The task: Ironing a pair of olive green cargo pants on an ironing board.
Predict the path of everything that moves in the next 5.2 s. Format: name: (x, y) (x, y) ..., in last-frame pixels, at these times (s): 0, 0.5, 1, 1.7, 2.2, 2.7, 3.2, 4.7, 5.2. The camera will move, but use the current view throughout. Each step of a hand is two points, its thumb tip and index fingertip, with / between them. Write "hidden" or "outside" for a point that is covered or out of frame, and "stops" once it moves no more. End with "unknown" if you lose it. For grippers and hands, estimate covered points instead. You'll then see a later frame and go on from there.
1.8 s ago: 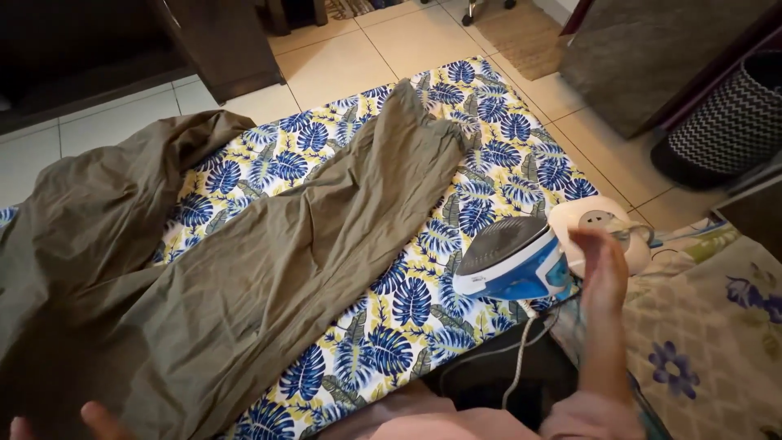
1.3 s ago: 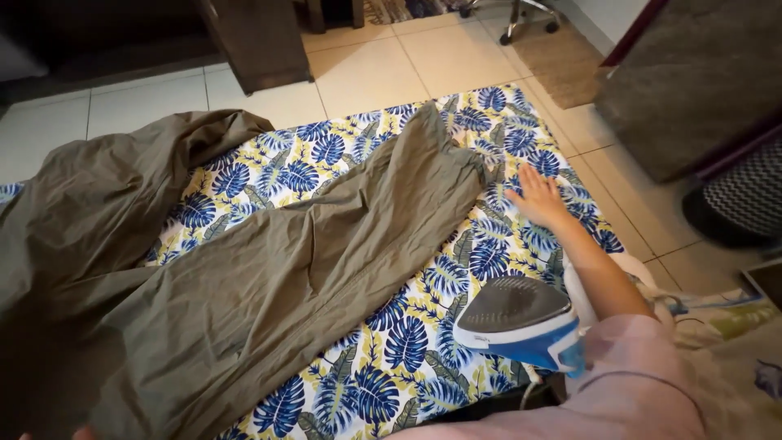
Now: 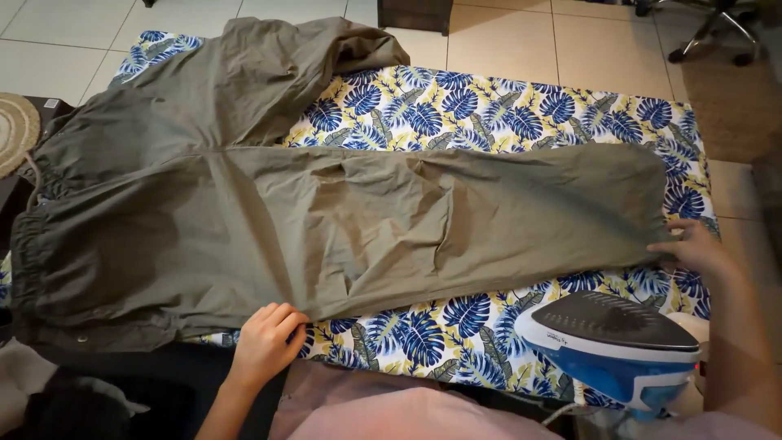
olive green cargo pants: (269, 202) (297, 202) (265, 182) (230, 179) (229, 177) (246, 177) (273, 169) (288, 185) (288, 185)
left hand: (303, 326)/(302, 321) (311, 333)/(307, 325) (31, 313)/(3, 318) (45, 280)/(45, 305) (47, 268)/(40, 278) (155, 304)/(146, 310) (163, 312)/(163, 326) (152, 189)/(119, 164) (198, 208)/(177, 185)

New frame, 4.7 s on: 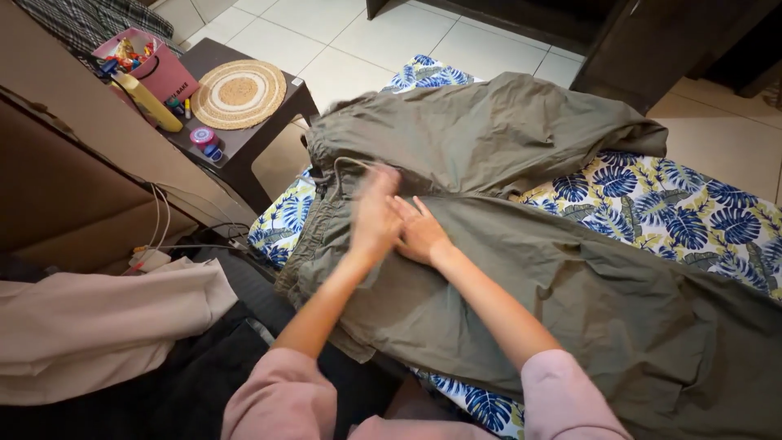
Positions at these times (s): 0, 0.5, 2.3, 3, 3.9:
blue and white steam iron: hidden hidden outside (501, 363) (493, 367)
olive green cargo pants: (489, 238) (489, 238) (512, 276) (476, 256) (473, 258)
left hand: (396, 208)/(384, 179) (410, 233)/(400, 205) (489, 415)/(486, 402) (454, 413)/(456, 401) (407, 371)/(410, 366)
right hand: (392, 237)/(390, 206) (509, 268)/(522, 239) outside (485, 368)/(516, 336) (484, 380)/(516, 350)

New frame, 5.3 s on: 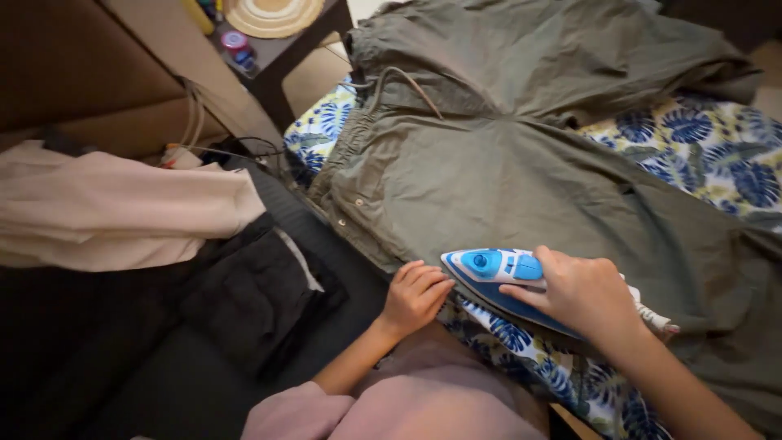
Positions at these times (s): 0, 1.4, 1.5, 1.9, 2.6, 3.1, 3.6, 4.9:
blue and white steam iron: (519, 287) (491, 263) (468, 244) (494, 197) (551, 291) (568, 196) (486, 182) (483, 139)
olive green cargo pants: (532, 171) (520, 158) (520, 160) (527, 142) (524, 167) (503, 164) (534, 126) (515, 194)
left hand: (447, 288)/(451, 281) (450, 291)/(456, 284) (450, 291)/(455, 285) (449, 290)/(451, 285) (456, 294)/(458, 287) (457, 294)/(458, 289) (461, 298)/(462, 293) (458, 303)/(460, 295)
right hand: (505, 286)/(545, 266) (479, 264)/(526, 251) (454, 244)/(498, 231) (476, 188)/(525, 174) (545, 289)/(596, 280) (551, 178)/(607, 178) (471, 178)/(518, 159) (460, 128)/(500, 113)

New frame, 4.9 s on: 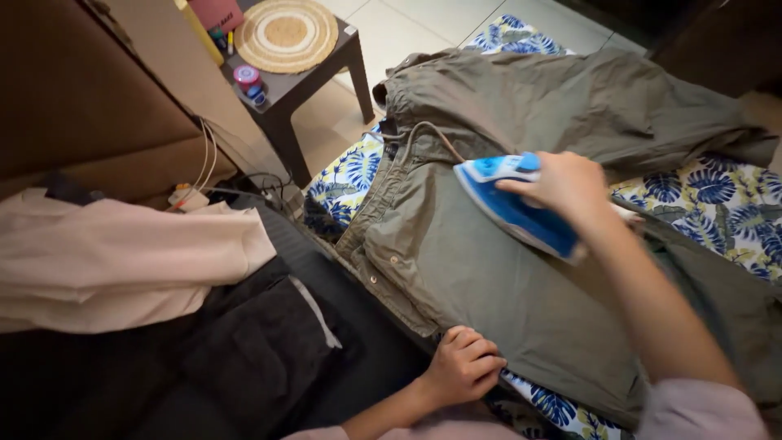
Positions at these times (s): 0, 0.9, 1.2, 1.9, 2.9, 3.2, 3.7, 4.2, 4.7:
blue and white steam iron: (519, 199) (489, 264) (467, 196) (491, 185) (505, 235) (509, 292) (481, 264) (448, 249) (443, 255)
olive green cargo pants: (556, 257) (569, 215) (571, 219) (553, 252) (587, 218) (578, 227) (583, 226) (573, 224) (576, 232)
left hand: (498, 369)/(501, 362) (494, 364)/(496, 358) (493, 361)/(494, 357) (497, 360)/(500, 355) (394, 206)/(368, 206) (387, 201)/(368, 204) (386, 202)/(365, 206) stops
right hand: (498, 188)/(534, 174) (469, 247)/(518, 235) (445, 172)/(489, 164) (467, 171)/(509, 159) (482, 226)/(523, 212) (491, 280)/(535, 269) (463, 252)/(503, 239) (428, 238)/(468, 223) (420, 240)/(461, 230)

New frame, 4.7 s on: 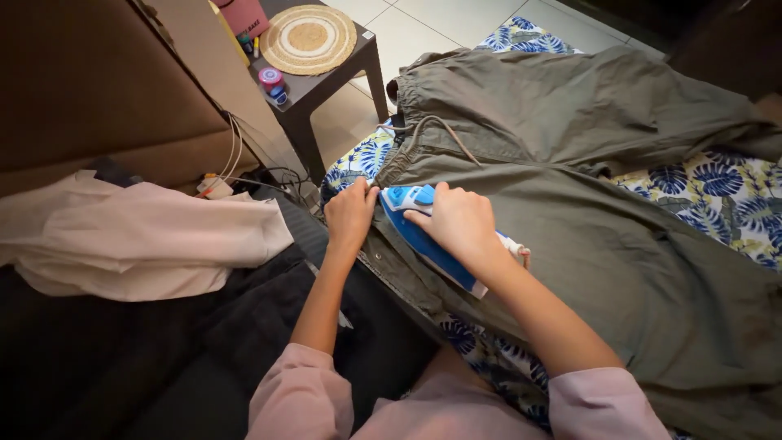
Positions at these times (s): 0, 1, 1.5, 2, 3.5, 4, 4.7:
blue and white steam iron: (430, 232) (513, 314) (511, 313) (501, 307) (544, 324) (474, 295) (454, 282)
olive green cargo pants: (556, 214) (550, 211) (546, 212) (547, 209) (539, 205) (537, 206) (529, 203)
left hand: (378, 188)/(364, 194) (382, 226)/(376, 206) (389, 276)/(395, 269) (380, 283)/(389, 278) (407, 252)/(412, 248) (418, 242)/(414, 228) (372, 229)/(359, 226)
right hand: (409, 218)/(447, 210) (500, 308)/(537, 294) (501, 309)/(541, 300) (491, 303)/(526, 289) (543, 324)/(578, 310) (470, 307)/(508, 294) (441, 274)/(478, 263)

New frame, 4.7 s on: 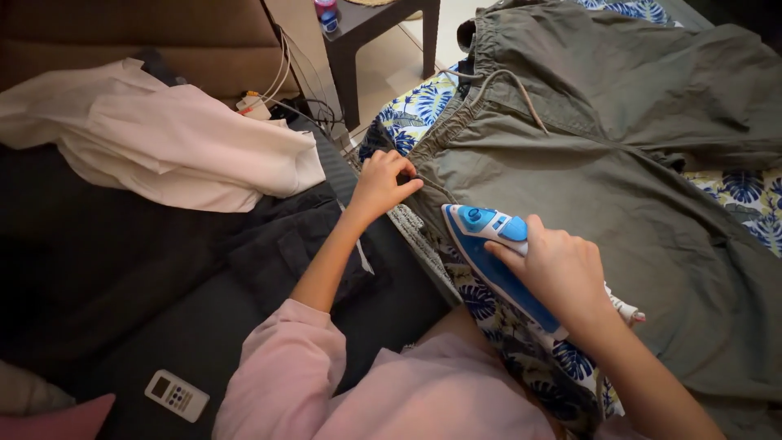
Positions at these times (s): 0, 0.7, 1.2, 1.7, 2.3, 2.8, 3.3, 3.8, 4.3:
blue and white steam iron: (501, 259) (489, 247) (616, 293) (617, 318) (582, 241) (524, 152) (750, 378) (637, 278) (595, 317)
olive green cargo pants: (605, 196) (637, 215) (634, 203) (625, 220) (618, 189) (604, 199) (585, 233) (587, 212) (620, 248)
left hand: (422, 185)/(409, 179) (434, 178)/(415, 149) (429, 174)/(415, 148) (449, 155)/(427, 132) (467, 103)/(455, 84) (460, 103)/(447, 84) (466, 113)/(453, 89) (602, 139)/(614, 130) (650, 207)/(655, 203)
right hand: (490, 248)/(533, 246) (443, 240)/(479, 232) (615, 270)/(670, 280) (620, 303)/(658, 293) (573, 236)/(612, 225) (512, 132)/(540, 101) (740, 339)/outside (638, 235)/(675, 228) (613, 338)/(597, 298)

